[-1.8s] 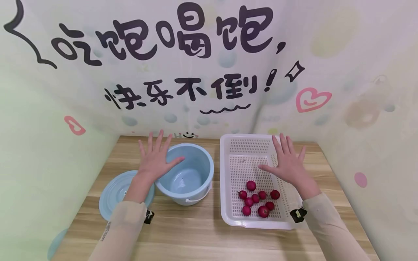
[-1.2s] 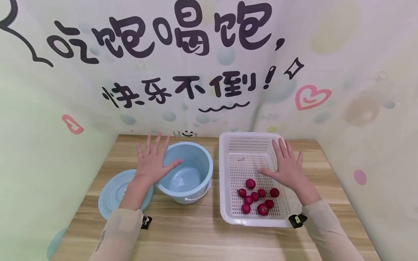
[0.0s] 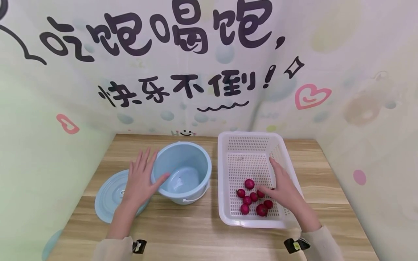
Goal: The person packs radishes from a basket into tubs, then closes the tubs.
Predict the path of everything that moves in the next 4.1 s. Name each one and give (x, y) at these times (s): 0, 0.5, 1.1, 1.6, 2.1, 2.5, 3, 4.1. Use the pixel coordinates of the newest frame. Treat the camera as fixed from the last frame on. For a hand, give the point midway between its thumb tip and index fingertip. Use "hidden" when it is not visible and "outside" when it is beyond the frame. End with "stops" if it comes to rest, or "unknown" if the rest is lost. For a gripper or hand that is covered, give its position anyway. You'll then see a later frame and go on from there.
small red radish: (244, 209) (244, 209) (244, 209) (244, 209) (244, 210) (244, 211) (237, 211) (239, 172)
left hand: (163, 162) (159, 170) stops
right hand: (262, 171) (260, 176) (252, 189) (248, 207) (244, 210) (243, 212) (236, 211) (239, 172)

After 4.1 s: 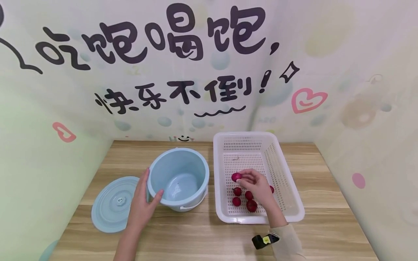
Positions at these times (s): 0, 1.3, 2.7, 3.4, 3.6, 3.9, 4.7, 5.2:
small red radish: (236, 177) (220, 172) (192, 180) stops
right hand: (237, 177) (223, 171) (223, 171) (240, 174) (243, 175) (246, 176) (251, 178) (250, 182)

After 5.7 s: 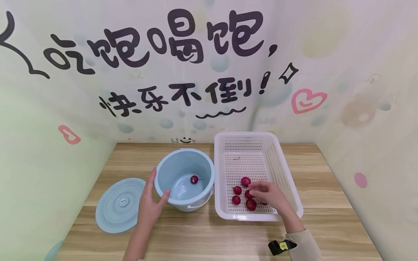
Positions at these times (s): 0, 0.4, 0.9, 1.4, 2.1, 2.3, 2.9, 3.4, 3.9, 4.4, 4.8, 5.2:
large red radish: (251, 204) (251, 204) (251, 205) (251, 206) (251, 206) (251, 205) (250, 199) (249, 196) (247, 192) (245, 188) (242, 185) (241, 182)
right hand: (249, 189) (247, 195) (247, 201) (250, 204) (250, 204) (250, 203) (249, 198) (249, 194) (247, 190) (244, 186) (243, 183) (242, 180)

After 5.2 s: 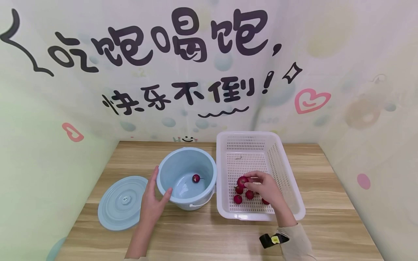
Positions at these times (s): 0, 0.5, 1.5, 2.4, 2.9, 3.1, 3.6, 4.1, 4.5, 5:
large red radish: (243, 182) (240, 177) (237, 173) (226, 171) (220, 172) (217, 173) (210, 174) (182, 193) stops
right hand: (244, 180) (241, 176) (237, 171) (227, 168) (221, 169) (218, 170) (212, 171) (215, 171) (222, 171) (229, 172)

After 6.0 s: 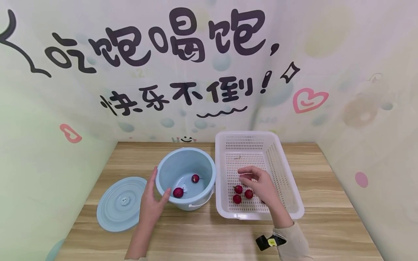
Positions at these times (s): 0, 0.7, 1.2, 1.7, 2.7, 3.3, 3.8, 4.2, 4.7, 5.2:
small red radish: (237, 199) (237, 199) (237, 199) (237, 199) (237, 204) (236, 207) (234, 202) (234, 197) (233, 190) (230, 186)
right hand: (239, 175) (239, 180) (237, 184) (235, 189) (236, 205) (236, 207) (233, 201) (233, 196) (232, 189) (229, 186)

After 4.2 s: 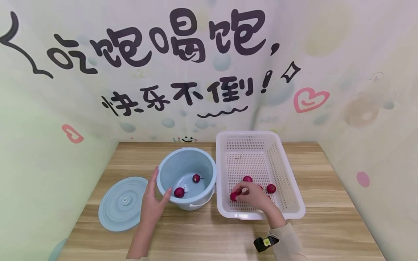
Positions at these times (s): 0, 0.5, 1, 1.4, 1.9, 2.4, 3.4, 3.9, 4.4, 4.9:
small red radish: (234, 196) (233, 190) (231, 186) (228, 182) (223, 178) (218, 177) hidden hidden hidden hidden
right hand: (233, 195) (233, 189) (230, 185) (228, 182) (223, 177) (217, 177) (216, 174) (222, 174) (227, 175) (235, 174)

